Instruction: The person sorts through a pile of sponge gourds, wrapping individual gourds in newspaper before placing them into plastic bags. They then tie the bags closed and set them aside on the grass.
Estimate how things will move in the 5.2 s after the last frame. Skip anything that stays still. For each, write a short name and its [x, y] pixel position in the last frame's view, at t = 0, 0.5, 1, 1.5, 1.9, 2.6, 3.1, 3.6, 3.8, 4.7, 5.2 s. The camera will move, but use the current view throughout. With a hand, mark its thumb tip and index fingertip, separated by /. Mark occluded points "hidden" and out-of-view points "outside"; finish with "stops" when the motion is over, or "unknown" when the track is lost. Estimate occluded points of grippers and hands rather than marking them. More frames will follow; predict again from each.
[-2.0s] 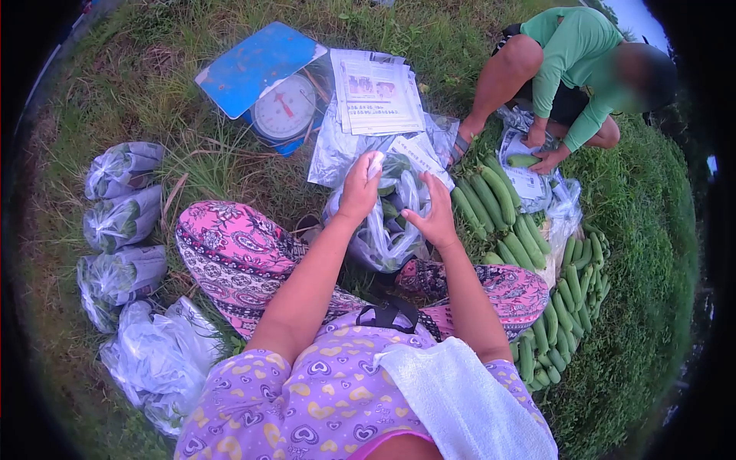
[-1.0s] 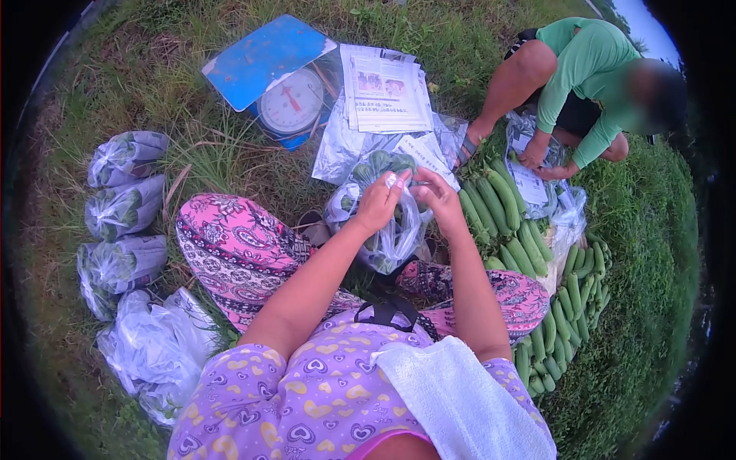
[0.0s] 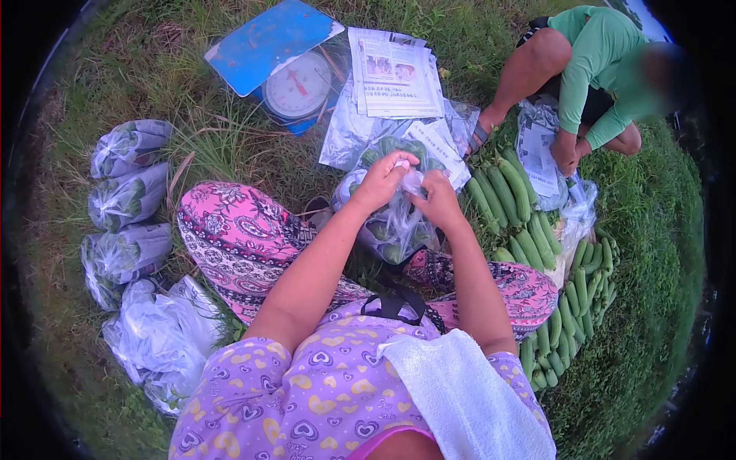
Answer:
clear plastic bag of wrapped gourds: [389, 205] [389, 205] [376, 209] [368, 207] [386, 194] [384, 199] [387, 198] [386, 204] [389, 203] stops
left hand: [408, 165]/[415, 163] [412, 187]/[414, 178] [402, 177]/[394, 172] [389, 196]/[387, 201] [390, 227]/[384, 227] [390, 166]/[388, 184] [383, 203]/[383, 221] [365, 201]/[367, 217] [355, 168]/[357, 182] [395, 179]/[388, 170] [384, 167]/[387, 175]
right hand: [409, 199]/[416, 185] [417, 187]/[415, 187] [411, 164]/[408, 171] [396, 162]/[405, 163] [404, 148]/[411, 148] [403, 140]/[411, 152] [402, 144]/[409, 152] [406, 149]/[418, 159] [405, 176]/[417, 186] [389, 186]/[394, 178] [415, 169]/[406, 164]

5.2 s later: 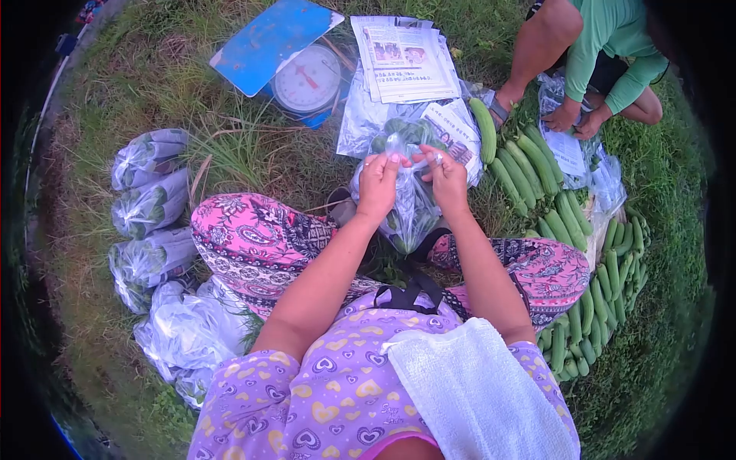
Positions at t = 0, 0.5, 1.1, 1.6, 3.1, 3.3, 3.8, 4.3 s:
clear plastic bag of wrapped gourds: [403, 186] [407, 143] [395, 135] [391, 144] [394, 182] stops
left hand: [395, 154]/[401, 162] [415, 157]/[413, 175] [411, 188]/[406, 197] [397, 193]/[394, 204] [409, 162]/[417, 152] [405, 160]/[415, 156] [398, 158]/[400, 163] [399, 171]/[401, 167]
right hand: [429, 153]/[420, 149] [418, 145]/[434, 162] [396, 145]/[419, 149] [403, 148]/[423, 151] [421, 164]/[419, 151] [421, 157]/[416, 145] [418, 190]/[417, 187] [406, 167]/[403, 160]

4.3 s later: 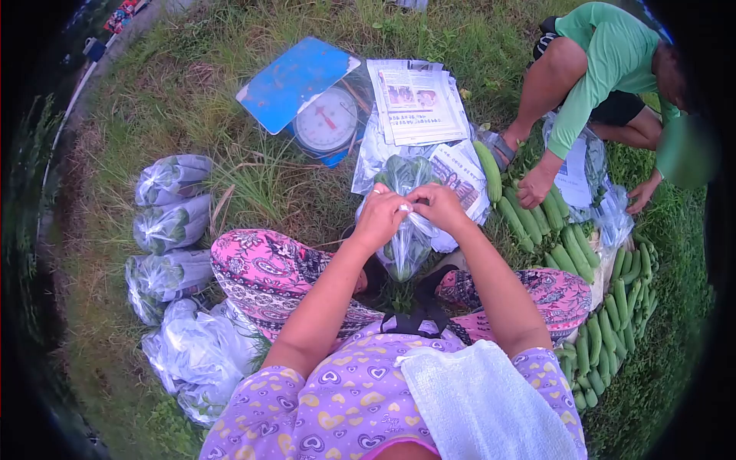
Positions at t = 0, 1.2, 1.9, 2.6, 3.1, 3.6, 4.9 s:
clear plastic bag of wrapped gourds: [403, 216] [402, 214] [401, 215] [404, 211] [404, 206] [407, 210] [294, 212]
left hand: [405, 212]/[407, 208] [397, 196]/[390, 189] [410, 211]/[403, 211] [420, 207]/[407, 193] [423, 202]/[407, 191] [430, 201]/[411, 204] [241, 219]/[249, 234]
right hand: [412, 208]/[409, 201] [409, 193]/[405, 189] [415, 196]/[409, 194] [474, 166]/[470, 160] [439, 195]/[420, 196] [426, 241]/[424, 248] [388, 247]/[365, 241]

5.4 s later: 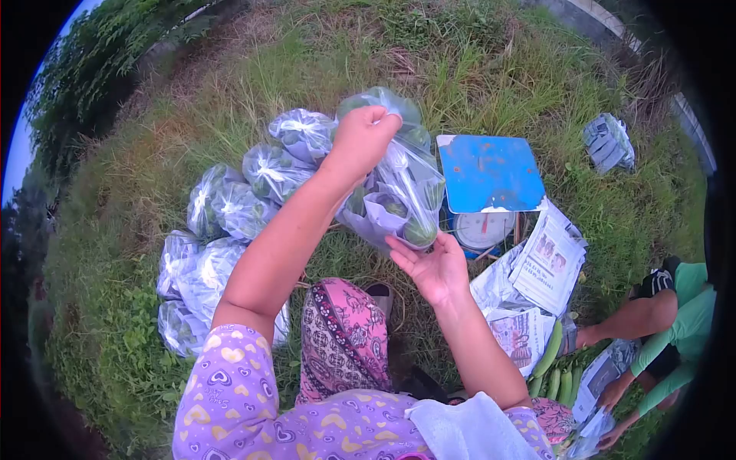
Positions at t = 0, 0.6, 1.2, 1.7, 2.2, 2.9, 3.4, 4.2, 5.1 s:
clear plastic bag of wrapped gourds: [389, 172] [367, 105] [370, 120] [367, 128] stops
left hand: [399, 118]/[392, 133] [353, 77]/[353, 82] [348, 108]/[336, 96] [372, 247]/[378, 227] [438, 297]/[447, 278] [483, 344]/[490, 325] [290, 276]/[291, 266] [250, 281]/[224, 269] [219, 254]/[222, 259]
right hand: [436, 229]/[417, 219] [392, 116]/[399, 118] [503, 159]/[495, 152] [580, 453]/[582, 441] outside outside [514, 427]/[522, 406] [515, 420]/[524, 400] [523, 428]/[533, 407]

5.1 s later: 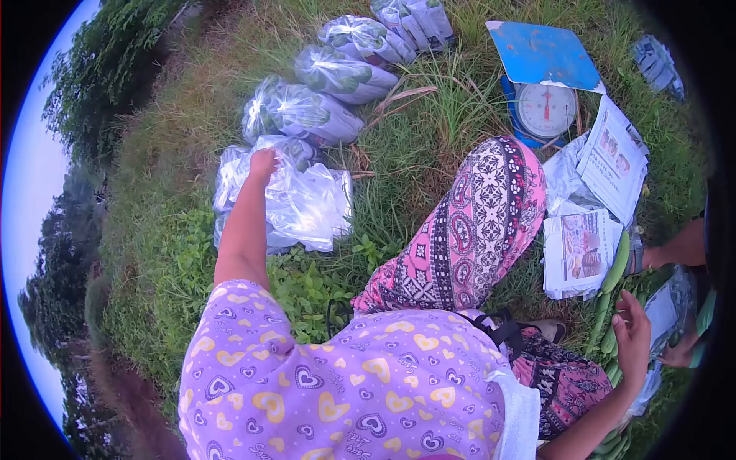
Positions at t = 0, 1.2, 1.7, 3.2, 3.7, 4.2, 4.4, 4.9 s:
empty clear plastic bag: [301, 201] [372, 213] [696, 299] [684, 293] [636, 320] [637, 286] [626, 285] [619, 280]
left hand: [275, 147]/[279, 153] outside unknown
right hand: [617, 320]/[626, 292] [629, 306]/[641, 277] [675, 281]/[670, 270] [697, 284]/[694, 280] [682, 317]/[669, 322] [684, 302]/[674, 302] [665, 307]/[665, 305] [667, 292]/[657, 300]

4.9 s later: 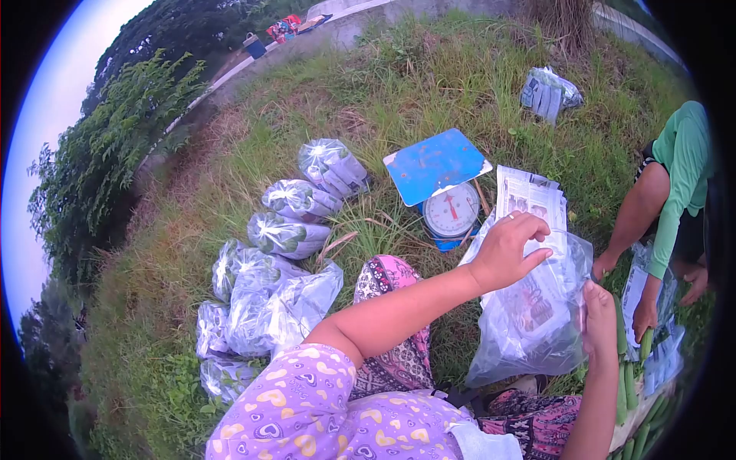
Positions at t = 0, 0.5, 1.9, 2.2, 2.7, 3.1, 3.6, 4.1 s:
empty clear plastic bag: [535, 310] [499, 330] [502, 314] [500, 265] [538, 272] [493, 236] [514, 246] [509, 244]
left hand: [548, 255]/[543, 236] [542, 293]/[535, 294] [504, 269]/[507, 261] [455, 208]/[454, 202] [497, 283]/[495, 299] [415, 163]/[423, 167] [459, 212]/[466, 214] [447, 198]/[461, 197]
right hand: [585, 286]/[579, 300] [527, 296]/[534, 302] [531, 300]/[539, 306] [523, 340]/[541, 344] [636, 250]/[633, 255] [605, 277]/[604, 276] [609, 280]/[606, 275] [598, 281]/[600, 274]

